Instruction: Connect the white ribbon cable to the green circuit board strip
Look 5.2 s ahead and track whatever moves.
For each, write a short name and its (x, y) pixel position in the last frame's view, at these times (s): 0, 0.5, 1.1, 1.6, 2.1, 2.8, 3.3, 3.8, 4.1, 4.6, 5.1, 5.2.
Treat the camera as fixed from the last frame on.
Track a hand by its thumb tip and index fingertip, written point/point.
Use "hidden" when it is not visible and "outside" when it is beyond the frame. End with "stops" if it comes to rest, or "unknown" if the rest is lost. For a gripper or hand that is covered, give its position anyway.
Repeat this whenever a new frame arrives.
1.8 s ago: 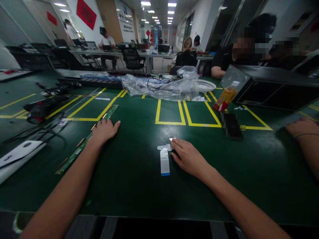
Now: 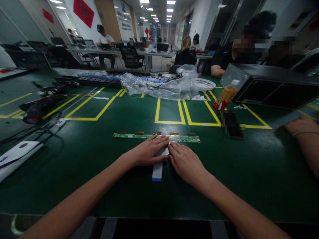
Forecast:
white ribbon cable: (159, 163) (160, 164) (162, 156) (127, 124) (161, 153) (166, 158) (164, 161) (157, 167) (158, 165) (160, 165) (147, 134) (126, 126)
green circuit board strip: (157, 137) (156, 138) (152, 135) (94, 135) (94, 135) (92, 134) (117, 130) (157, 138) (157, 138) (157, 138) (122, 132) (97, 134)
left hand: (168, 158)/(171, 142) (167, 159)/(172, 141) (163, 148)/(171, 139) (124, 121)/(120, 116) (161, 148)/(164, 135) (119, 121)/(110, 118) (141, 127)/(135, 121) (169, 156)/(172, 141) (169, 157)/(171, 142) (168, 155)/(171, 141) (145, 131)/(144, 123) (125, 123)/(121, 118)
right hand: (170, 155)/(167, 145) (173, 156)/(168, 145) (176, 149)/(172, 144) (177, 148)/(173, 145) (175, 152)/(170, 141) (175, 153)/(172, 143) (174, 155)/(169, 145) (169, 158)/(165, 146) (169, 158)/(168, 145) (171, 155)/(168, 144) (177, 147)/(173, 145) (177, 147)/(174, 145)

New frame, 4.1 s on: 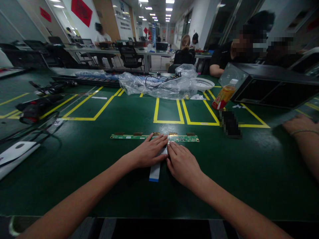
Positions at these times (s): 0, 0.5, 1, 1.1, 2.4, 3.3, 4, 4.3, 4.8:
white ribbon cable: (157, 165) (159, 164) (145, 134) (124, 126) (159, 158) (159, 160) (157, 164) stops
green circuit board strip: (155, 137) (155, 138) (120, 132) (94, 134) (82, 137) (123, 130) (156, 137) stops
left hand: (167, 156)/(170, 141) (166, 154)/(169, 141) (143, 130)/(142, 122) (123, 123)/(119, 118) (142, 129)/(139, 120) (146, 132)/(142, 124) (166, 156)/(171, 141) (166, 156)/(171, 141) (165, 152)/(172, 144)
right hand: (167, 157)/(166, 145) (170, 154)/(167, 144) (175, 147)/(172, 144) (175, 147)/(172, 144) (172, 155)/(165, 145) (171, 157)/(165, 147) (169, 157)/(166, 146) (169, 156)/(166, 146) (174, 149)/(170, 146)

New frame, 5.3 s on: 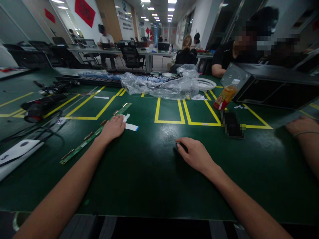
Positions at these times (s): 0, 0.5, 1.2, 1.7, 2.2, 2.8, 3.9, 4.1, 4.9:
white ribbon cable: (128, 125) (132, 126) (162, 155) (162, 157) (156, 165) (159, 163) (163, 162) (163, 162) (161, 167)
green circuit board strip: (100, 131) (93, 134) (93, 134) (111, 131) (154, 137) (154, 138) (153, 138) (152, 138) (157, 138)
left hand: (125, 121)/(124, 116) (130, 123)/(125, 118) (127, 122)/(121, 118) (135, 126)/(130, 120) (164, 155)/(172, 141) (162, 154)/(171, 141) (161, 155)/(170, 140) (161, 155)/(170, 140) (166, 158)/(176, 148)
right hand: (178, 145)/(174, 142) (178, 145)/(174, 142) (174, 152)/(170, 141) (172, 153)/(167, 144) (167, 159)/(163, 147) (169, 156)/(166, 145) (171, 154)/(167, 144) (171, 154)/(166, 144) (177, 145)/(173, 141)

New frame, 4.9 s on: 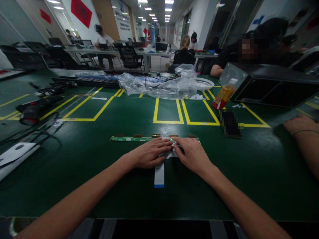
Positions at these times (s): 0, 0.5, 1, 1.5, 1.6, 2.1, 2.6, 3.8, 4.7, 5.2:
white ribbon cable: (160, 168) (144, 129) (128, 124) (126, 125) (127, 126) (157, 158) (156, 156) (155, 164) (154, 141) (121, 124)
green circuit board strip: (155, 139) (121, 132) (99, 135) (96, 134) (95, 134) (95, 134) (94, 134) (152, 138) (131, 132) (82, 137)
left hand: (165, 159)/(175, 148) (139, 128)/(138, 120) (124, 124)/(121, 118) (123, 124)/(119, 116) (123, 124)/(120, 116) (160, 153)/(171, 141) (122, 123)/(114, 120) (161, 154)/(169, 142) (153, 136)/(154, 127) (120, 121)/(110, 118)
right hand: (175, 146)/(172, 142) (176, 145)/(172, 141) (175, 145)/(172, 142) (175, 146)/(171, 143) (176, 146)/(171, 143) (174, 148)/(168, 141) (170, 155)/(163, 146) (168, 157)/(163, 147) (173, 145)/(168, 143) (175, 144)/(170, 142)

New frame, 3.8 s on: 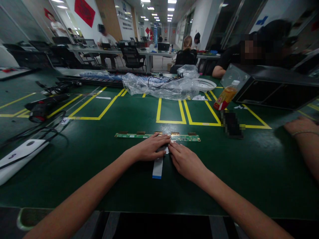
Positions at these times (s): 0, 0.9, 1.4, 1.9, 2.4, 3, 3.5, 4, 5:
white ribbon cable: (159, 161) (157, 140) (125, 123) (163, 156) (162, 157) (160, 161) (158, 162) (163, 161) (125, 124)
green circuit board strip: (158, 137) (137, 131) (90, 134) (90, 134) (90, 134) (140, 129) (157, 137) (158, 137) (95, 133)
left hand: (165, 152)/(172, 141) (156, 135)/(157, 126) (125, 120)/(115, 117) (167, 152)/(168, 136) (117, 119)/(105, 119) (154, 136)/(153, 127) (167, 151)/(172, 140) (167, 155)/(172, 140) (124, 119)/(117, 115)
right hand: (172, 155)/(167, 146) (177, 144)/(172, 142) (178, 143)/(173, 141) (172, 153)/(168, 141) (170, 155)/(167, 142) (170, 155)/(166, 146) (171, 155)/(168, 144) (174, 153)/(169, 143) (179, 145)/(175, 140)

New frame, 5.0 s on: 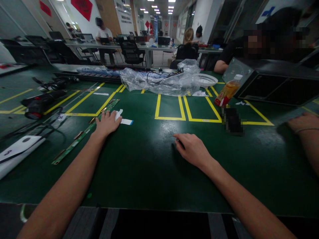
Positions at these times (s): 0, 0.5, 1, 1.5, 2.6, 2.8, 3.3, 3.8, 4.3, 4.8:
white ribbon cable: (123, 120) (160, 151) (160, 153) hidden (156, 157) (157, 157) (158, 157) (118, 120) (143, 131) (161, 154)
green circuit board strip: (90, 129) (90, 129) (90, 129) (89, 127) (154, 132) (154, 132) (155, 132) (88, 130) stops
left hand: (121, 116)/(114, 111) (163, 147)/(166, 131) (121, 117)/(113, 115) (117, 114)/(108, 114) (165, 150)/(170, 135) (165, 150)/(170, 136) (165, 151)/(172, 138) (117, 117)/(110, 112) (143, 128)/(142, 117) (144, 124)/(142, 116)
right hand: (177, 142)/(173, 136) (171, 148)/(166, 138) (171, 151)/(166, 141) unknown

